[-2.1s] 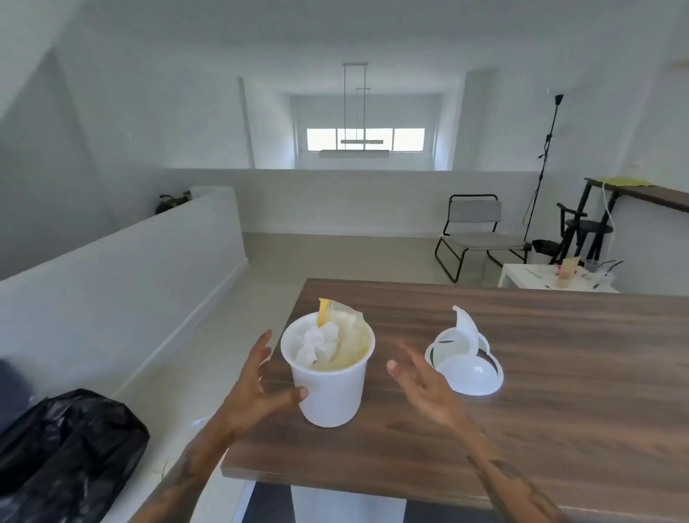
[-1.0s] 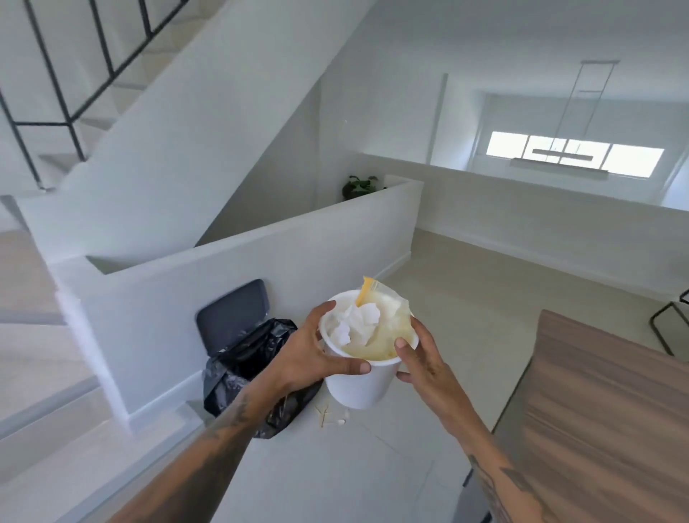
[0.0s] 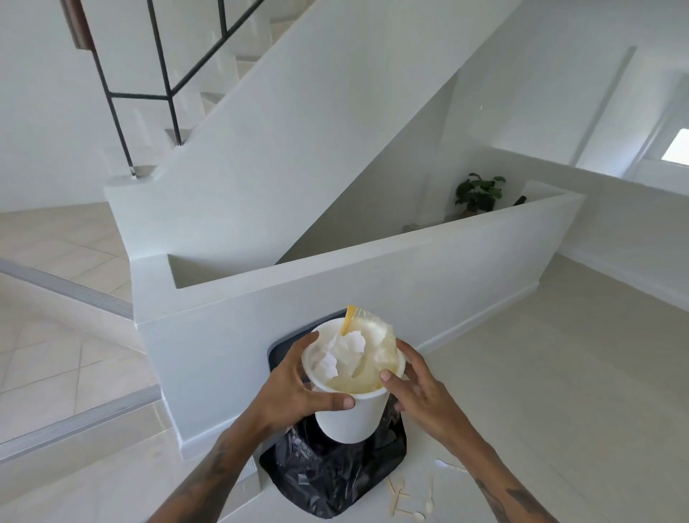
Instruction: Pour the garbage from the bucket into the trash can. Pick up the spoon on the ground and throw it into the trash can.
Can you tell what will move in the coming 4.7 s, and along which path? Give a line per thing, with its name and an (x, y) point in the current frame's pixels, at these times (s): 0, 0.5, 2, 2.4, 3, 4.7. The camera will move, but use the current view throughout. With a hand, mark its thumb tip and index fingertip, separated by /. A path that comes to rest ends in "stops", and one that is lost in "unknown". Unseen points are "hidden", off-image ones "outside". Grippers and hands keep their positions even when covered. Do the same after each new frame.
small white plastic bucket: (351, 390) (347, 315) (353, 423) (356, 412) (350, 391) (424, 432)
crumpled paper and wrapper garbage: (353, 350) (348, 288) (338, 392) (346, 383) hidden hidden
left hand: (350, 409)/(324, 337) (344, 313)/(333, 279) (336, 381)/(346, 415) (338, 375)/(345, 404) (325, 363)/(331, 370) (404, 474)/(398, 481)
right hand: (383, 373)/(391, 339) (361, 301)/(374, 278) (342, 379)/(359, 392) (347, 368)/(357, 375) (370, 370)/(365, 367) (456, 461)/(454, 455)

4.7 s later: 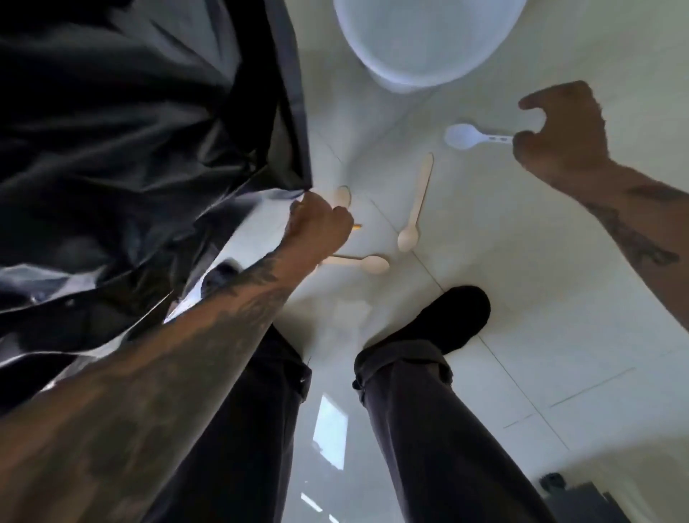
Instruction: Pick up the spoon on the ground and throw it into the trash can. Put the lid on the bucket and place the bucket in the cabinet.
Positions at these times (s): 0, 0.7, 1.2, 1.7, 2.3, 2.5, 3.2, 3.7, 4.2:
small white plastic bucket: (425, 38) (425, 38) (425, 38) (425, 38) (425, 38) (425, 38) (425, 38) (425, 29) (477, 37)
white plastic spoon: (474, 137) (431, 167) (354, 242) (377, 282) hidden outside hidden hidden hidden
wooden spoon: (417, 207) (412, 230) hidden hidden hidden hidden hidden hidden hidden
pair of wooden spoons: (357, 262) (357, 262) (341, 258) (364, 308) hidden hidden hidden hidden hidden
yellow plastic utensil: (353, 226) (347, 227) (344, 228) (300, 282) outside outside outside stops
right hand: (524, 139)/(523, 109) (416, 188)/(442, 184) (363, 260)/(368, 240) (394, 308)/(391, 287) unknown

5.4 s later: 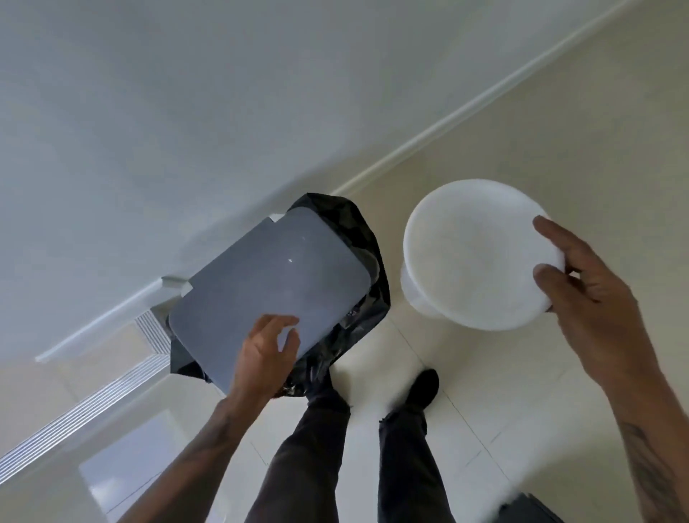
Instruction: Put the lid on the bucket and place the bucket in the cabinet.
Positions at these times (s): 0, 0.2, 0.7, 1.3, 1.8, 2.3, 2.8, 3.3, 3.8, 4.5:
small white plastic bucket: (481, 254) (464, 286) outside hidden hidden hidden hidden hidden hidden hidden
gray trash can lid: (269, 297) (332, 344) stops
left hand: (292, 333)/(295, 324) (371, 262)/(377, 244) unknown
right hand: (540, 267)/(540, 216) (529, 309)/(531, 261) unknown

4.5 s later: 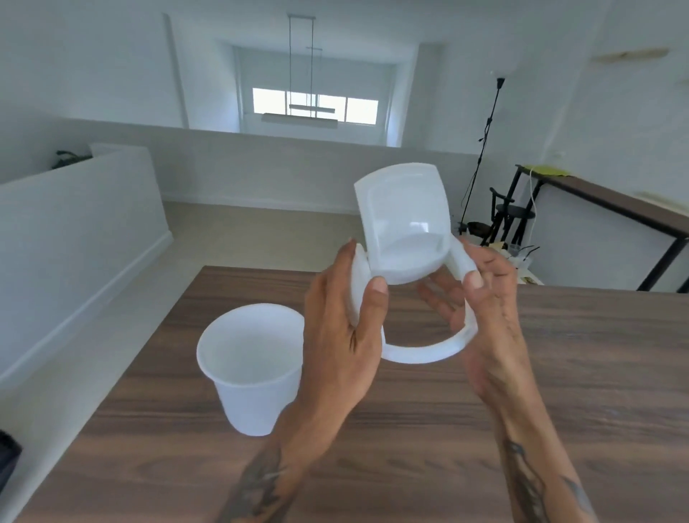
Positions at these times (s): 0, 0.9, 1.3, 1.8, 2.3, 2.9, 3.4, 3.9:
small white plastic bucket: (254, 367) (254, 367) (254, 367) (254, 367) (254, 367) (237, 422) outside outside
white domed swing lid: (411, 264) (237, 275) (259, 313) (254, 326) (254, 330) (256, 346) (254, 503) outside
left hand: (375, 281)/(357, 241) (120, 256)/(154, 220) (186, 287)/(209, 262) (191, 306)/(210, 283) (191, 312)/(214, 292) (181, 338)/(216, 338) outside/(166, 482) outside
right hand: (464, 273)/(460, 246) (237, 240)/(248, 207) (272, 300)/(283, 277) (270, 318)/(286, 291) (283, 318)/(277, 293) (297, 361)/(291, 338) outside/(317, 495) outside

